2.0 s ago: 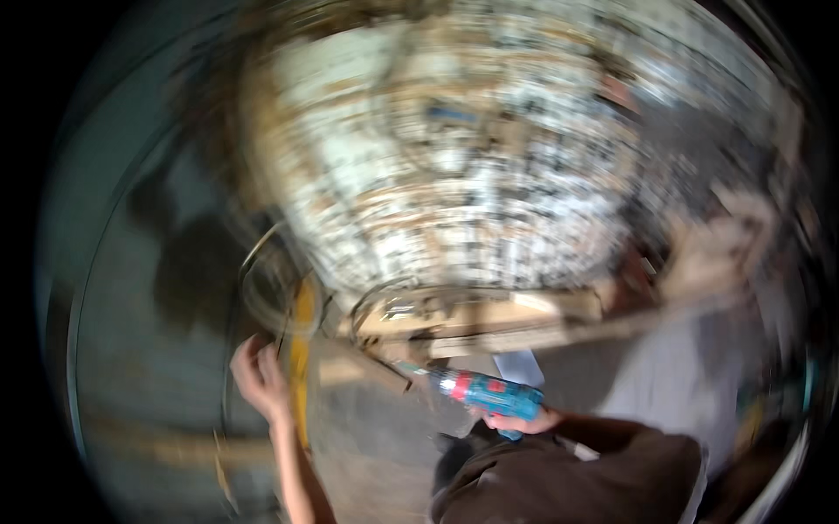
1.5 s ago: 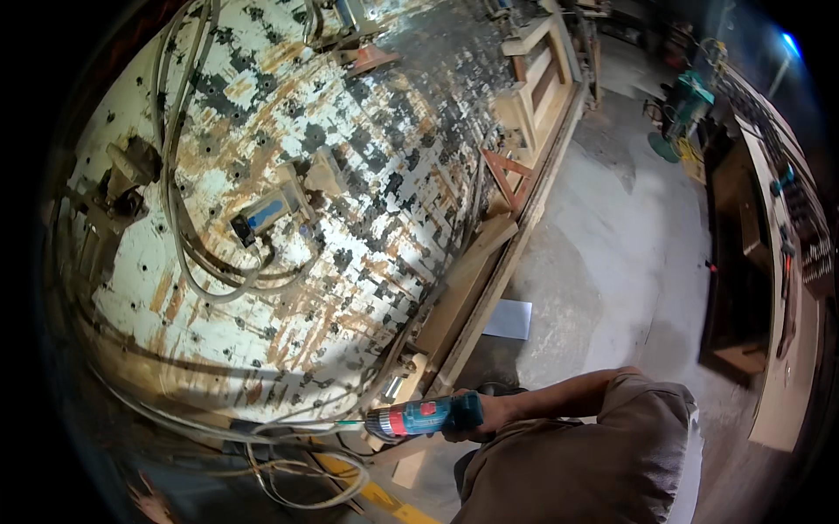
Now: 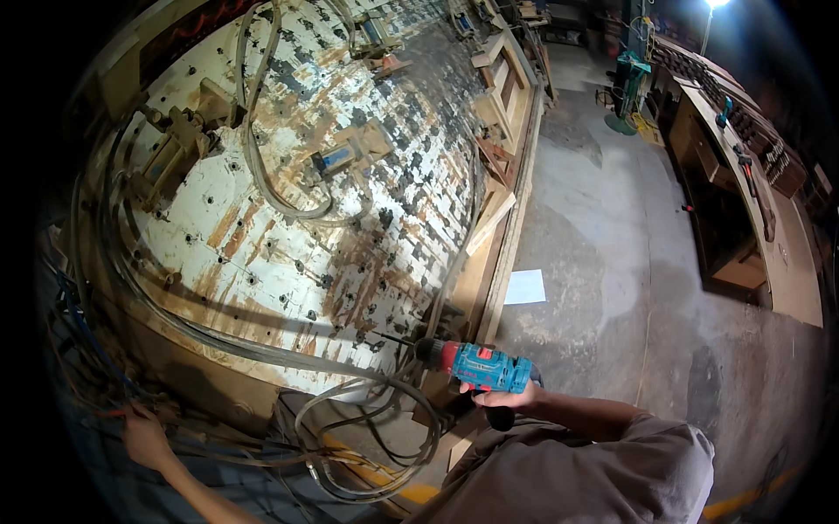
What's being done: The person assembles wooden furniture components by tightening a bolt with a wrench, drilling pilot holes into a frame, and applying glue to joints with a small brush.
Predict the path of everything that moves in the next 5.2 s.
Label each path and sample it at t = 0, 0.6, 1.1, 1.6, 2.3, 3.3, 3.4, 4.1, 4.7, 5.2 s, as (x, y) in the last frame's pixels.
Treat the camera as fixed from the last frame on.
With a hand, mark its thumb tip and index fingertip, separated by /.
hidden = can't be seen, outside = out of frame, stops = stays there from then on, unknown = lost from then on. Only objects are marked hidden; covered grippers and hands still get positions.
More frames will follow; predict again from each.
teal and red cordless drill: (482, 367) (481, 368) (480, 364) (480, 351) (468, 367) (460, 374) (460, 374) (465, 369) (464, 366) (471, 368)
left hand: (135, 400)/(130, 404) (91, 403)/(98, 406) (100, 406)/(109, 415) (108, 389)/(108, 402) (120, 394)/(111, 406) (112, 389)/(99, 399) (104, 388)/(96, 402) (117, 392)/(105, 404) (109, 390)/(100, 400) (105, 390)/(102, 407)
right hand: (481, 399)/(468, 378) (480, 400)/(466, 373) (478, 397)/(465, 373) (476, 385)/(466, 361) (469, 398)/(456, 377) (461, 403)/(452, 387) (461, 404)/(450, 389) (466, 394)/(458, 384) (465, 387)/(459, 385) (472, 398)/(464, 385)

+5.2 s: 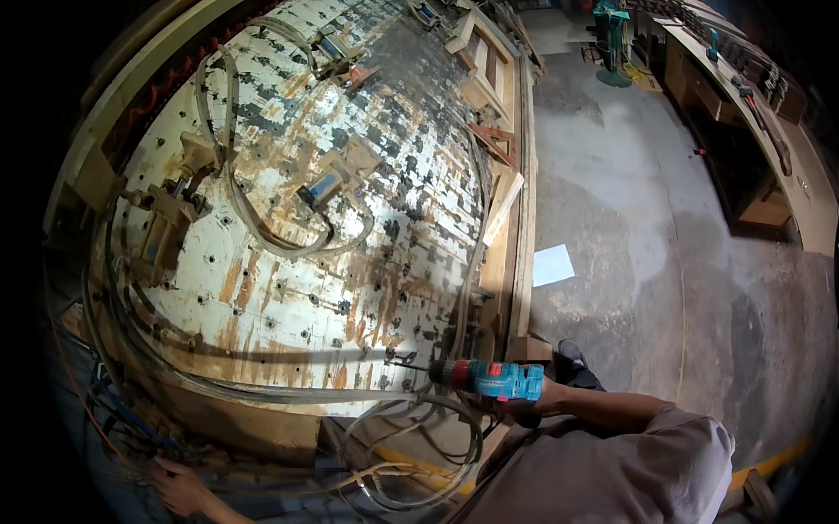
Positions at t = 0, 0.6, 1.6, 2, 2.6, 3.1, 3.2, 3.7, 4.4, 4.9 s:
teal and red cordless drill: (494, 379) (505, 384) (569, 342) (657, 180) (622, 90) (606, 54) (603, 47) (589, 36) (595, 46) (590, 35)
left hand: (154, 455)/(154, 470) (165, 456)/(157, 465) (408, 352)/(417, 330) (565, 169)/(572, 171) (573, 80)/(577, 84) (569, 46)/(572, 50) (567, 45)/(569, 48) (558, 46)/(560, 47) (571, 65)/(571, 64) (579, 59)/(579, 58)
right hand: (498, 410)/(490, 396) (511, 414)/(498, 397) (584, 361)/(547, 328) (666, 190)/(638, 173) (623, 95)/(614, 84) (608, 55)/(600, 52) (605, 49)/(596, 46) (594, 38)/(579, 35) (603, 45)/(587, 46) (601, 34)/(581, 36)

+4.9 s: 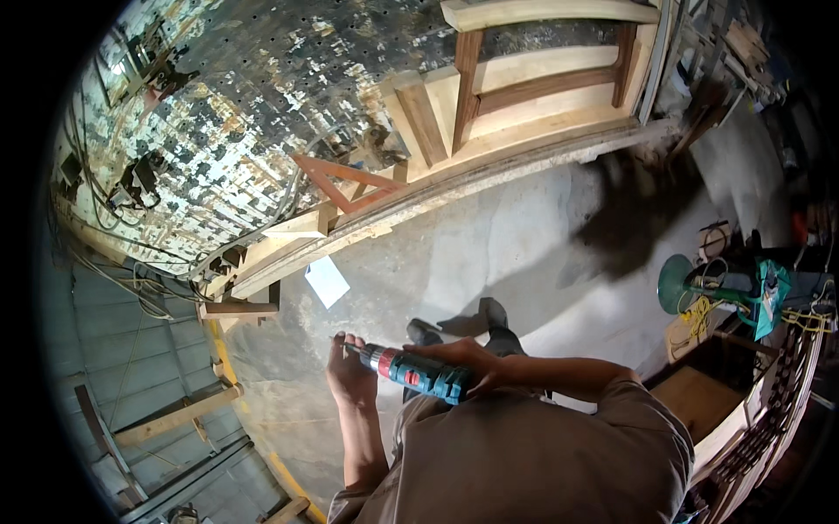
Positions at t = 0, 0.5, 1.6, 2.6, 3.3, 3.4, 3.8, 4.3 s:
teal and red cordless drill: (418, 373) (303, 414) (152, 327) (119, 336) (119, 334) (119, 334) (123, 340) (125, 341)
left hand: (335, 336)/(341, 336) (259, 398)/(263, 391) (104, 343)/(98, 340) (68, 261)/(70, 258) (67, 256)/(68, 254) (68, 255)/(69, 253) (69, 264)/(68, 261) (72, 267)/(69, 264)
right hand: (445, 401)/(409, 348) (335, 442)/(293, 398) (156, 340)/(154, 334) (121, 346)/(117, 329) (119, 342)/(117, 325) (119, 343)/(117, 326) (124, 346)/(121, 331) (126, 348)/(123, 333)

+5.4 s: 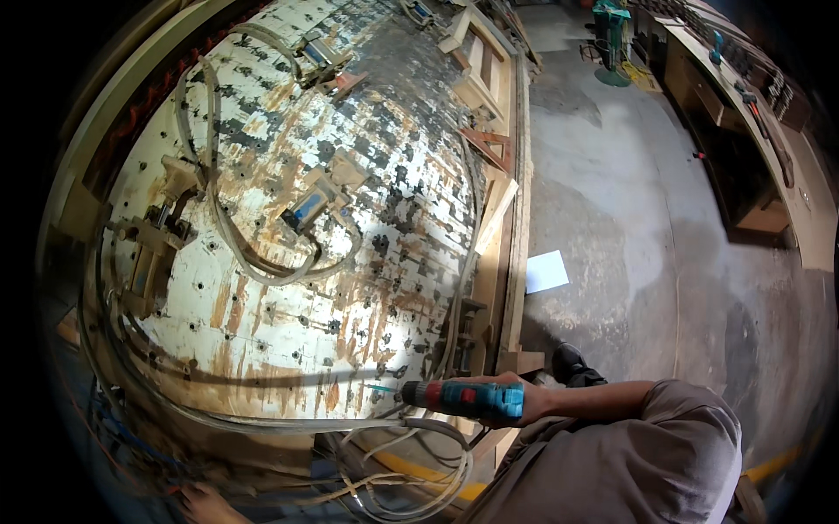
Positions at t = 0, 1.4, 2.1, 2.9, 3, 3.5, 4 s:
teal and red cordless drill: (472, 398) (617, 100) (592, 34) (563, 19) (553, 10) outside (495, 1)
small metal screw: hidden hidden hidden (526, 23) (519, 20) (487, 11) (473, 14)
left hand: (187, 483)/(182, 488) (560, 94)/(566, 102) (553, 41)/(558, 46) (528, 22)/(531, 25) (517, 22)/(519, 25) (460, 22)/(454, 23) (449, 30)/(445, 31)
right hand: (486, 424)/(457, 382) (625, 106)/(610, 94) (599, 37)/(585, 32) (567, 23)/(557, 18) (556, 15)/(549, 13) (518, 0)/(514, 2) (500, 0)/(497, 5)

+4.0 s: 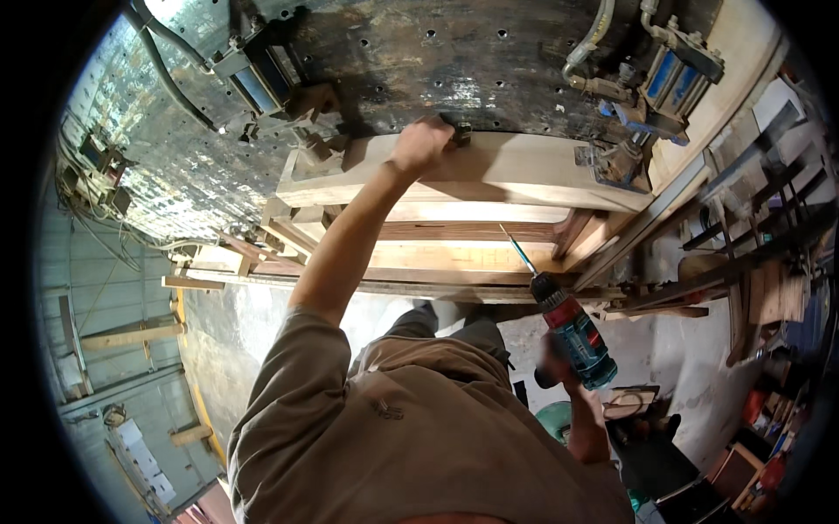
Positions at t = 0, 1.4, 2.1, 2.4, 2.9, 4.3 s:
teal and red cordless drill: (577, 335) (570, 236) (552, 223) (556, 225) (549, 224) (391, 94)
small metal screw: (503, 229) (471, 160) (454, 155) (458, 156) (448, 154) (333, 149)
small dark metal bracket: (459, 135) (355, 147) (352, 136) (339, 146) (348, 148) (332, 155)
left hand: (445, 143)/(454, 127) (347, 161)/(343, 165) (376, 157)/(369, 149) (373, 169)/(364, 148) (365, 181)/(365, 170) (354, 182)/(341, 157)
right hand: (548, 361)/(550, 335) (549, 271)/(547, 238) (535, 260)/(535, 221) (538, 263)/(535, 229) (530, 263)/(528, 230) (406, 120)/(399, 106)

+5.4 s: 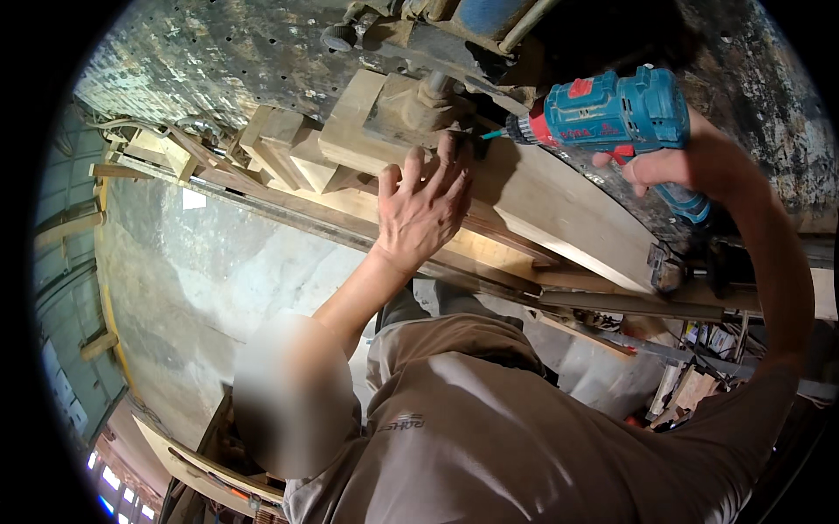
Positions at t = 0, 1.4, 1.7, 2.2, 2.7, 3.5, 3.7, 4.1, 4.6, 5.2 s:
teal and red cordless drill: (608, 114) (597, 130) (671, 243) (585, 252) (542, 323) (552, 385) (557, 420) (581, 445) (630, 440) (673, 439)
left hand: (462, 187)/(472, 149) (435, 204)/(446, 169) (545, 335)/(517, 235) (566, 312)/(563, 269) (534, 362)/(538, 322) (536, 401)/(551, 384) (543, 431)/(560, 414) (570, 453)/(580, 443) (623, 444)/(631, 440) (669, 445)/(669, 439)
right hand: (637, 176)/(601, 136) (631, 193)/(573, 130) (647, 325)/(675, 236) (593, 387)/(635, 370) (625, 384)/(630, 380) (515, 430)/(525, 419) (513, 447)/(523, 441) (537, 466)/(540, 462) (595, 452)/(598, 448) (640, 446)/(642, 444)

